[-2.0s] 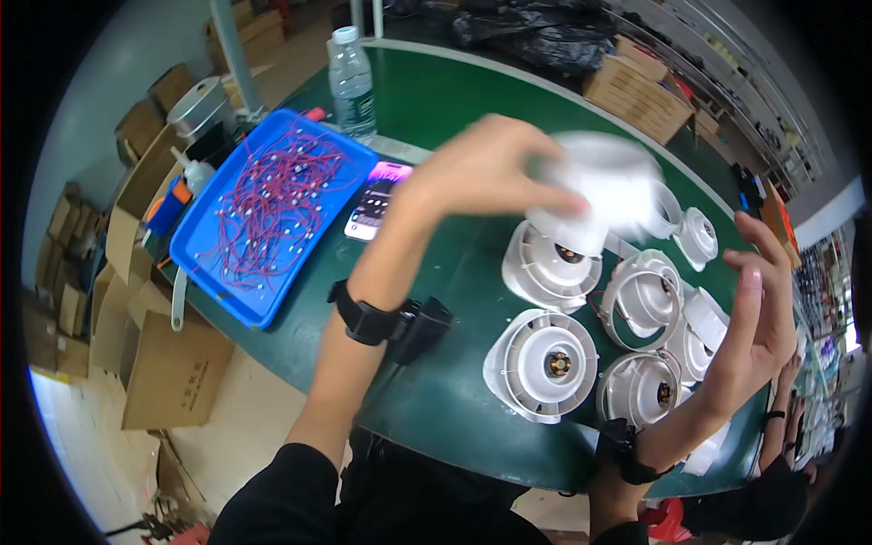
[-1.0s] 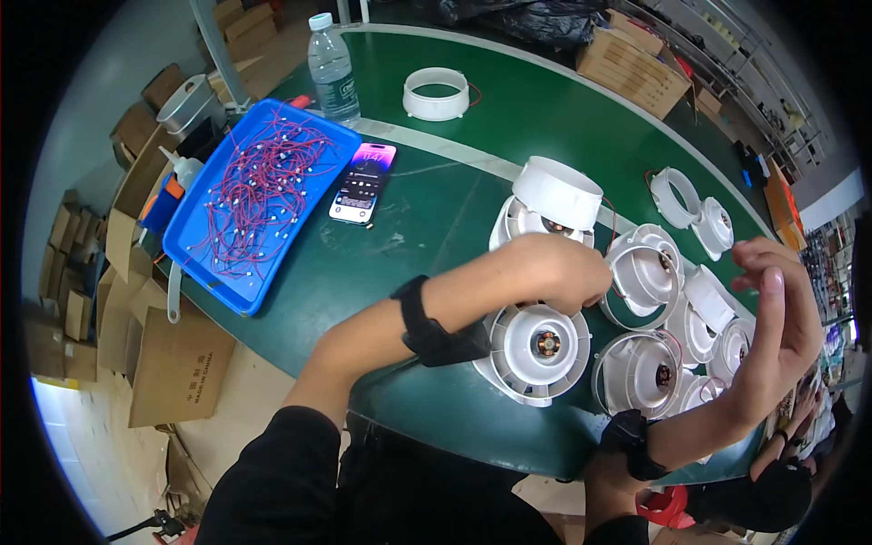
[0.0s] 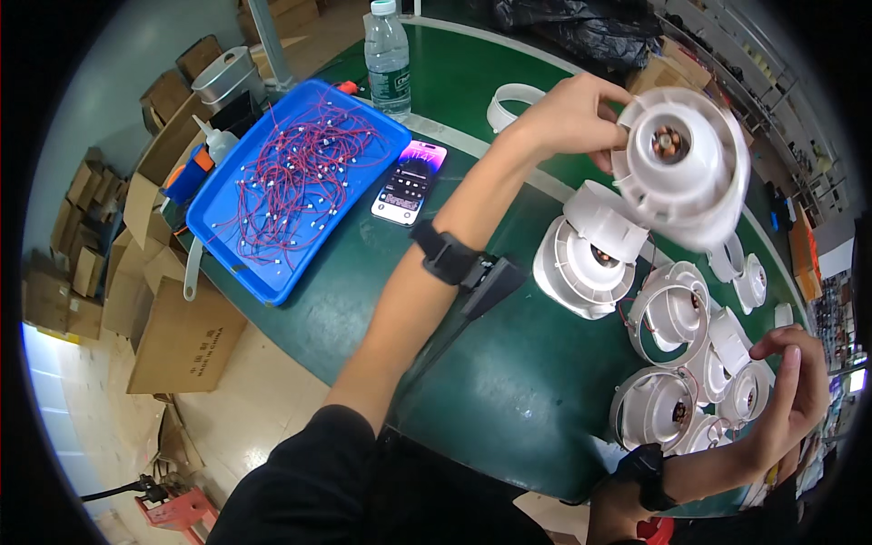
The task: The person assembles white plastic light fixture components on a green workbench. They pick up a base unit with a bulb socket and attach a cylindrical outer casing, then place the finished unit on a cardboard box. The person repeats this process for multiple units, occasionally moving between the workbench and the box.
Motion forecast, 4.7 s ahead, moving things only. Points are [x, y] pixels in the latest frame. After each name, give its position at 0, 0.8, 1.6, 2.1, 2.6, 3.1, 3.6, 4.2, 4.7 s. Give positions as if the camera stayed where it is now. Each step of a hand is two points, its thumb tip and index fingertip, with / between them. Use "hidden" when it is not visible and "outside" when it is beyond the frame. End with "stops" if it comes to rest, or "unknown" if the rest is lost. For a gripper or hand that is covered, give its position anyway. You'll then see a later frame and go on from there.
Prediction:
white plastic ring casing: [605, 222] [605, 222] [623, 172] [707, 297] [666, 356] [657, 354] stops
white round base with motor: [677, 161] [619, 139] stops
left hand: [623, 141]/[635, 129] [596, 145]/[591, 122] [606, 158]/[596, 116] [708, 270]/[735, 205] [511, 239]/[486, 225] [498, 217]/[467, 211] [497, 216]/[472, 211] [523, 244]/[516, 231] [512, 230]/[473, 204]
right hand: [787, 353]/[776, 340] [744, 327]/[739, 312] [745, 331]/[739, 317] [727, 323]/[769, 244] [711, 366]/[717, 311] [702, 367]/[709, 307] stops

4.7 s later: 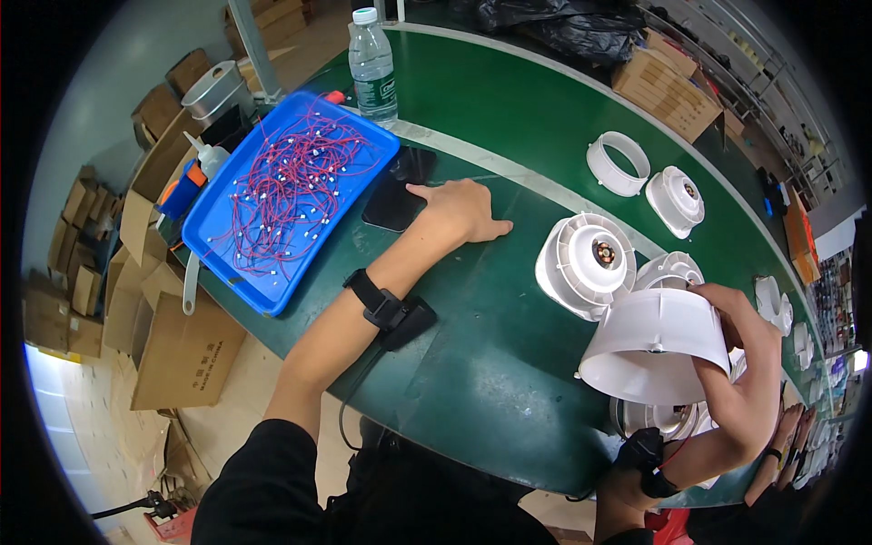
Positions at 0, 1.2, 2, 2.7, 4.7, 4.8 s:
white plastic ring casing: [654, 345] [653, 345] [654, 345] [655, 345] [675, 329] [675, 326]
left hand: [507, 230]/[468, 206] [502, 232]/[459, 203] [503, 231]/[464, 206] [502, 231]/[461, 211] [570, 173]/[565, 139] [591, 185]/[592, 153]
right hand: [700, 360]/[703, 297] [698, 358]/[699, 297] [700, 358]/[698, 298] [699, 361]/[699, 298] [712, 353]/[730, 296] [708, 354]/[728, 296]

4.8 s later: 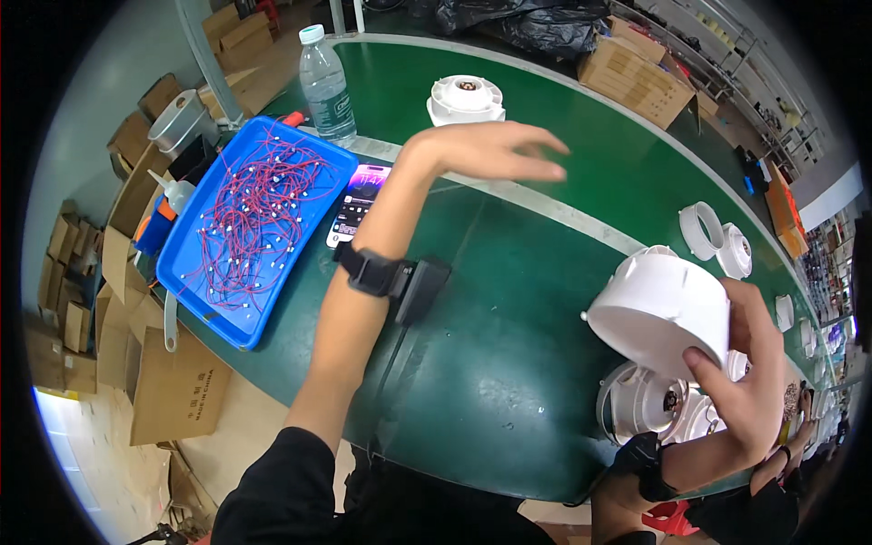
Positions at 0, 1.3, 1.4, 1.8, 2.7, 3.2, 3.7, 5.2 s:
white plastic ring casing: [659, 316] [384, 99] stops
white plastic ring casing: hidden [638, 307] [638, 307] [638, 307] [638, 307] [658, 287] [645, 287] [759, 266]
left hand: [553, 185]/[553, 149] [431, 135]/[430, 113] [449, 144]/[451, 120] [508, 179]/[526, 150] [593, 291]/[618, 278] [620, 302]/[628, 278] [621, 304]/[615, 290] [643, 234]/[699, 234]
right hand: [693, 358]/[712, 293] [647, 360]/[648, 288] [649, 361]/[650, 289] [655, 361]/[660, 289] [713, 344]/[707, 334] [753, 347]/[750, 321] [743, 346]/[739, 317] [790, 326]/[829, 226]

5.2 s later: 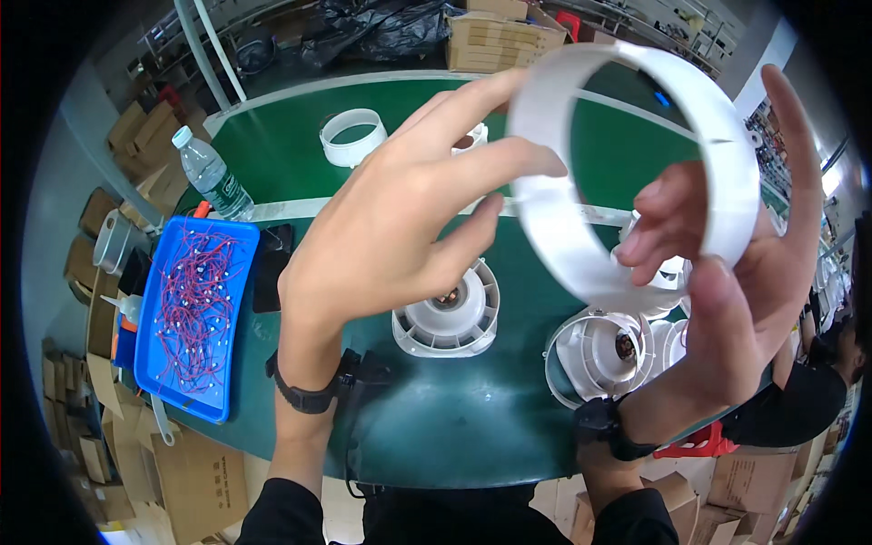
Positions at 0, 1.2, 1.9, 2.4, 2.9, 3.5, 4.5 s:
white plastic ring casing: [632, 174] [607, 230] [689, 347] [755, 349] [701, 306] [671, 290] [631, 313]
left hand: [478, 197]/[546, 168] [601, 260]/[586, 85] [344, 326]/[349, 315] [287, 299]/[266, 279] [287, 303]/[265, 271] [290, 303]/[271, 274] [353, 281]/[353, 277]
right hand: [705, 248]/[744, 80] [624, 265]/[651, 134] [682, 387]/[660, 366] [679, 383]/[661, 353] [677, 335]/[660, 295] [680, 305]/[657, 250] [648, 368]/[610, 330]

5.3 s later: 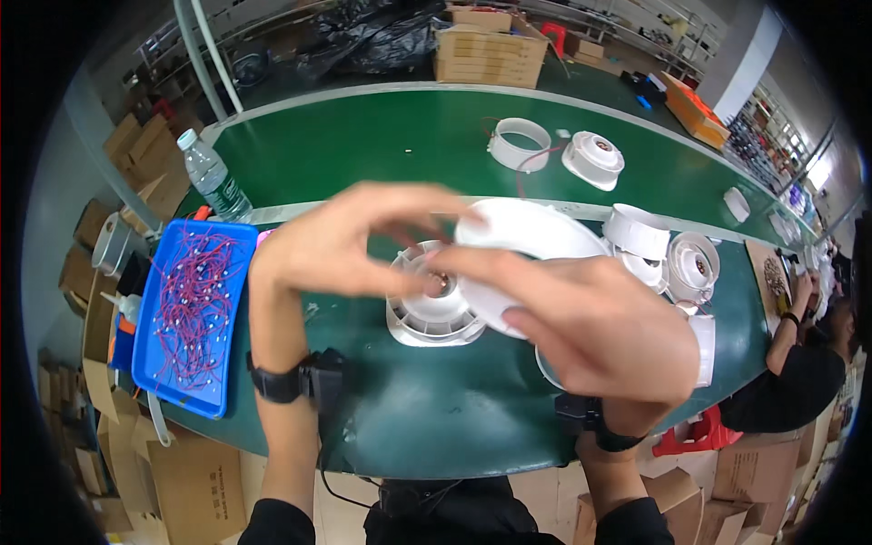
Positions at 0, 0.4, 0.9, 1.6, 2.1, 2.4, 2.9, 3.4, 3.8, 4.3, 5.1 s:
white plastic ring casing: [529, 255] [388, 162] [349, 139] stops
white round base with motor: [436, 302] [436, 302] [436, 302] [406, 173] [491, 138] stops
white plastic ring casing: [584, 346] [584, 346] [584, 346] [584, 346] [584, 346] [584, 346] [580, 334] [572, 352] [566, 361] [447, 266] [511, 170]
white round base with motor: [597, 340] [597, 340] [597, 340] [597, 340] [597, 340] [597, 340] [597, 340] [597, 340] [595, 336] [483, 300] [460, 277]
left hand: [431, 290]/[477, 218] [366, 183]/[359, 181] [421, 232]/[424, 220] [399, 174]/[389, 154] [426, 209]/[435, 193] [567, 320]/[578, 297] [554, 295]/[550, 290] [560, 328]/[571, 326] [555, 326]/[562, 328] [398, 234]/[428, 237] [445, 151]/[455, 128]
right hand: [530, 323]/[452, 257] [543, 276]/[500, 209] [541, 292]/[495, 239] [543, 296]/[496, 242] [562, 285]/[515, 239] [600, 272]/[556, 233] [603, 282]/[565, 234] [614, 277]/[544, 217] [615, 283]/[547, 236] [550, 299]/[527, 257] [519, 146]/[505, 119]

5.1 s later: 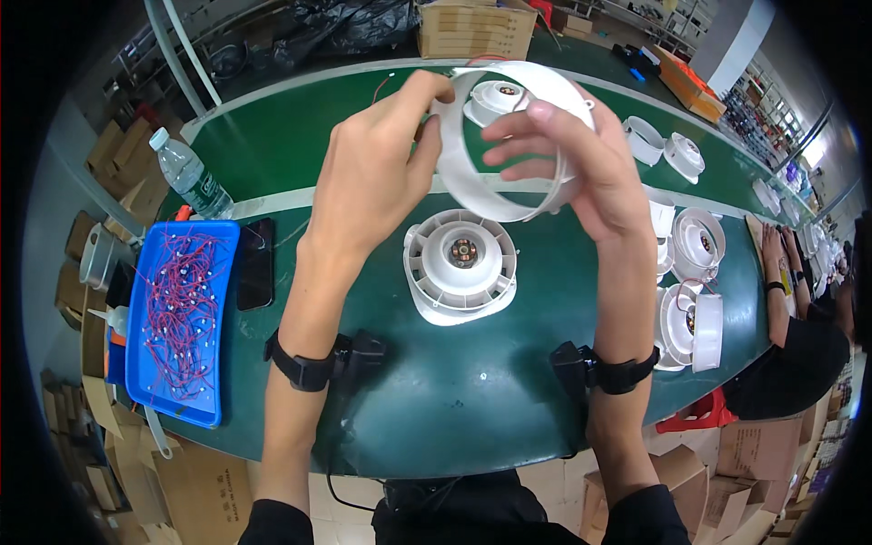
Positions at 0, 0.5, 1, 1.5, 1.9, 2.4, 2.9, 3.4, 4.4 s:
white plastic ring casing: [515, 140] [516, 154] [534, 185] [544, 187] [548, 192] [546, 199] [482, 240] [475, 257] [504, 232]
left hand: [436, 122]/[447, 96] [479, 294]/[487, 211] [456, 267]/[457, 201] [446, 251]/[436, 196] [450, 251]/[441, 200] [453, 255]/[442, 199] [433, 233]/[432, 188] [448, 260]/[429, 177] [497, 208]/[488, 140]
right hand: [526, 111]/[504, 83] [497, 159]/[506, 168] [500, 206]/[505, 217] [508, 215]/[515, 224] [514, 214]/[520, 227] [551, 180]/[531, 182] [488, 245]/[510, 264] [503, 240]/[515, 273] [487, 251]/[487, 258]

